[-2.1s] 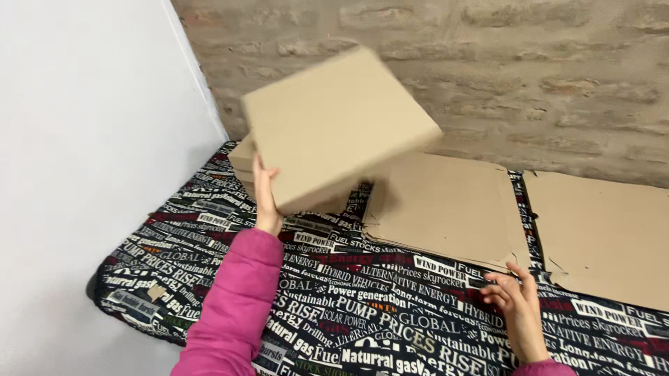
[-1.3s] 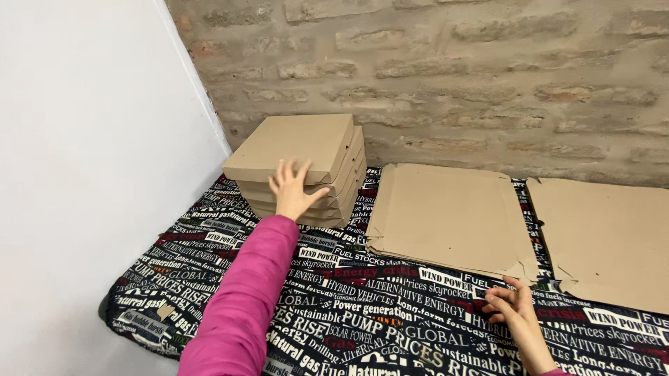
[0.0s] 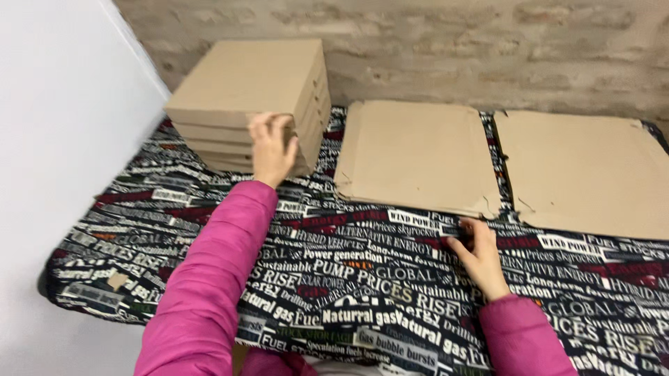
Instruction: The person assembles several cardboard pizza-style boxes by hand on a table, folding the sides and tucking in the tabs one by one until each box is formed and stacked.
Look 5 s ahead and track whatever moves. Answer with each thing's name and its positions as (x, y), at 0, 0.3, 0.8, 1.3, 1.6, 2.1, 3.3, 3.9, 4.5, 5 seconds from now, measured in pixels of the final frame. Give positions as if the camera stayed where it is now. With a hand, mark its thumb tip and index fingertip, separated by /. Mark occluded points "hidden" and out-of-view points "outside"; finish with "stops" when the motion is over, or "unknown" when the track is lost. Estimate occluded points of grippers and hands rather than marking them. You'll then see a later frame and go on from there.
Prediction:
cardboard box blank folded into a tray: (416, 157) (416, 157) (416, 157) (414, 152) (414, 153) (367, 106) (423, 184) (421, 179) (421, 172) (402, 164)
left hand: (292, 138)/(282, 119) (346, 209)/(345, 193) (346, 209)/(337, 190) (351, 213)/(339, 187) (361, 190)/(357, 160) (321, 129)/(340, 105) (342, 206)/(342, 187) (348, 223)/(352, 223) (336, 204)/(337, 198) (377, 235)/(380, 204)
right hand: (449, 238)/(461, 221) (444, 245)/(453, 223) (440, 249)/(447, 226) (439, 249)/(448, 226) (438, 248)/(446, 225) (434, 249)/(443, 225) (378, 249)/(381, 230) (393, 228)/(393, 228) (427, 237)/(433, 217) (407, 238)/(409, 239)

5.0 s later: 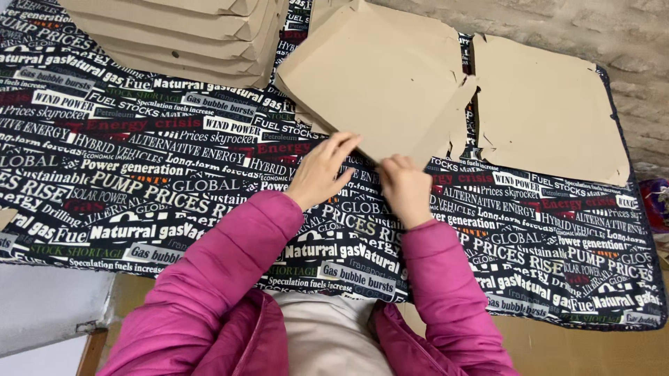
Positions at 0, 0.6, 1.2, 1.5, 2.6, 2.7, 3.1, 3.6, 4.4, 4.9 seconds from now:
cardboard box blank folded into a tray: (376, 84) (384, 89) (385, 84) (388, 82) (382, 93) (390, 92) (387, 91) (390, 90) (397, 86) (393, 83)
left hand: (350, 167)/(359, 132) (339, 161)/(334, 157) (333, 145)/(331, 144) (332, 142)/(328, 142) (349, 163)/(357, 127) (348, 168)/(343, 150) (316, 155)/(315, 149) (321, 158)/(320, 156) (343, 149)/(336, 151) (328, 132)/(323, 132)
right hand: (379, 171)/(381, 171) (359, 172)/(362, 164) (363, 161)/(370, 145) (404, 146)/(404, 144) (352, 157)/(352, 157) (344, 161)/(343, 160) (352, 163)/(353, 161) (355, 158)/(356, 162) (365, 161)/(369, 150) (411, 156)/(413, 151)

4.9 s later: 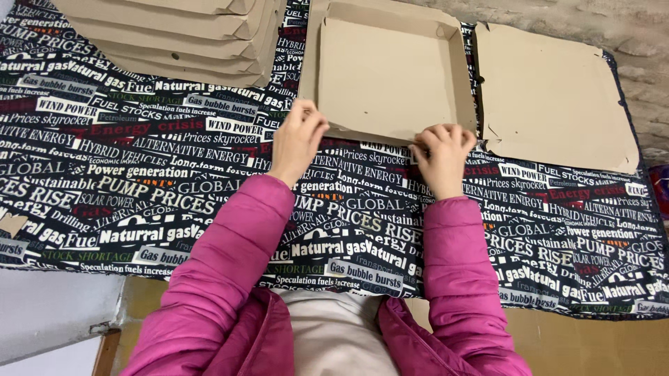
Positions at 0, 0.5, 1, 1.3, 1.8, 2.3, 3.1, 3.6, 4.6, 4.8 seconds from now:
cardboard box blank folded into a tray: (393, 75) (389, 80) (391, 84) (391, 79) (387, 82) (377, 52) (380, 34) (387, 6) stops
cardboard box blank with round holes: (554, 96) (554, 96) (554, 96) (554, 96) (554, 96) (554, 96) (554, 96) (557, 94) (592, 100) (667, 20)
left hand: (328, 127)/(324, 127) (341, 151)/(344, 101) (344, 155)/(335, 148) (337, 140)/(331, 139) (340, 143)/(331, 122) (309, 93)/(297, 90) (294, 74)/(288, 70) (314, 115)/(308, 81) (335, 141)/(323, 109) (338, 139)/(326, 106)
right hand: (414, 149)/(415, 144) (378, 150)/(380, 150) (378, 165)/(376, 144) (419, 150)/(417, 144) (405, 147)/(402, 145) (504, 153)/(517, 142) (489, 149)/(497, 139) (503, 151)/(504, 145) (570, 133)/(597, 150) (555, 130)/(569, 123)

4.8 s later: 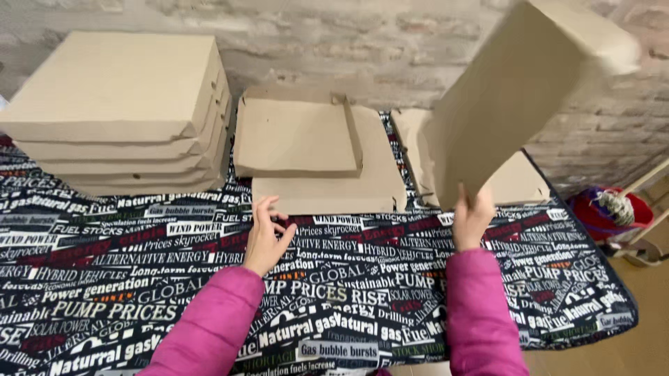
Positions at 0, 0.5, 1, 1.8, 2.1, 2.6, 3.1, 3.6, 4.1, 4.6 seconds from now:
cardboard box blank with round holes: (507, 99) (340, 209) (331, 194) (337, 180) (342, 180) (332, 185) (320, 172) (322, 157) (328, 165) (335, 168)
left hand: (293, 223)/(277, 198) (258, 201)/(249, 181) (279, 255)/(270, 250) (278, 252)/(275, 252) (285, 248)/(282, 247) (262, 233)/(256, 228) (295, 246)/(296, 222) (284, 236)/(278, 216) (279, 233)/(281, 234) (281, 227)/(278, 228)
right hand: (465, 183)/(474, 177) (416, 259)/(410, 261) (331, 270)/(330, 268) (326, 249)/(328, 252) (322, 250)/(324, 254) (436, 227)/(429, 206) (352, 252)/(345, 233) (327, 226)/(324, 224) (337, 217)/(338, 218) (321, 229)/(322, 230)

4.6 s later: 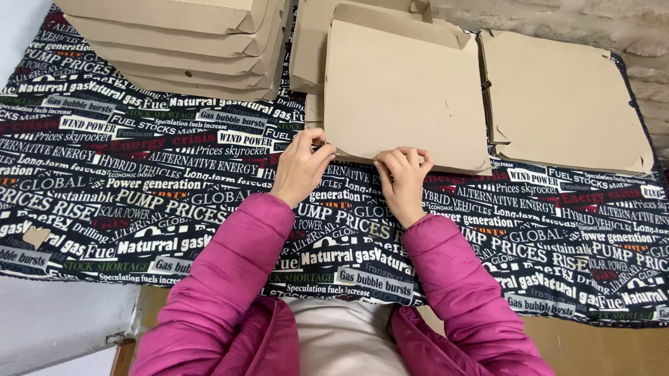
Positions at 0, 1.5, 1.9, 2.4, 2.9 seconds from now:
cardboard box blank with round holes: (403, 92) (383, 94) (401, 93) (408, 94) (406, 96)
left hand: (332, 152)/(329, 153) (348, 174)/(356, 160) (346, 172)/(347, 174) (350, 169)/(346, 168) (336, 152)/(330, 153)
right hand: (375, 161)/(376, 162) (408, 173)/(395, 168) (406, 166)/(400, 165) (395, 168)/(395, 167) (395, 166)/(392, 167)

